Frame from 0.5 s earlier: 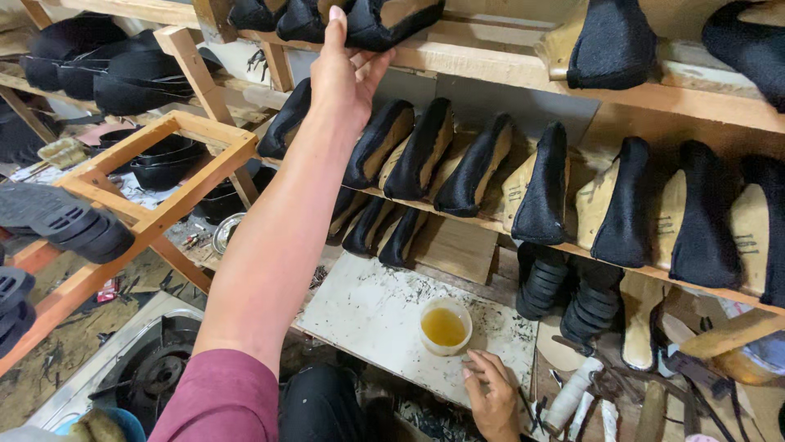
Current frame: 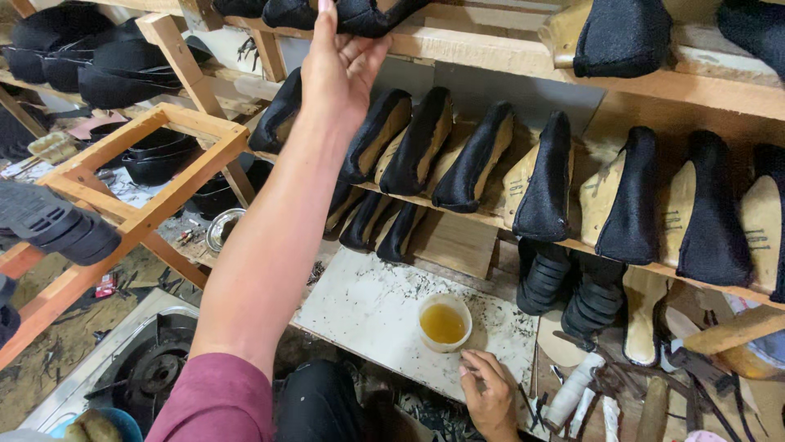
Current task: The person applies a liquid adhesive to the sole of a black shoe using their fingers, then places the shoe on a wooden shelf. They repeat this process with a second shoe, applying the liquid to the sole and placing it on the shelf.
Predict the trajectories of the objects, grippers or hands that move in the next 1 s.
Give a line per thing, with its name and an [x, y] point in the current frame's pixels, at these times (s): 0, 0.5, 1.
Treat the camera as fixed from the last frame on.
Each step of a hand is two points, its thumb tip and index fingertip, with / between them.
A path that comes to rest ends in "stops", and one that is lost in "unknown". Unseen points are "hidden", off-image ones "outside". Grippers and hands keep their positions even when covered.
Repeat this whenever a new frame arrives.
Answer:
left hand: outside/[368, 3] [521, 82]/[507, 9] unknown

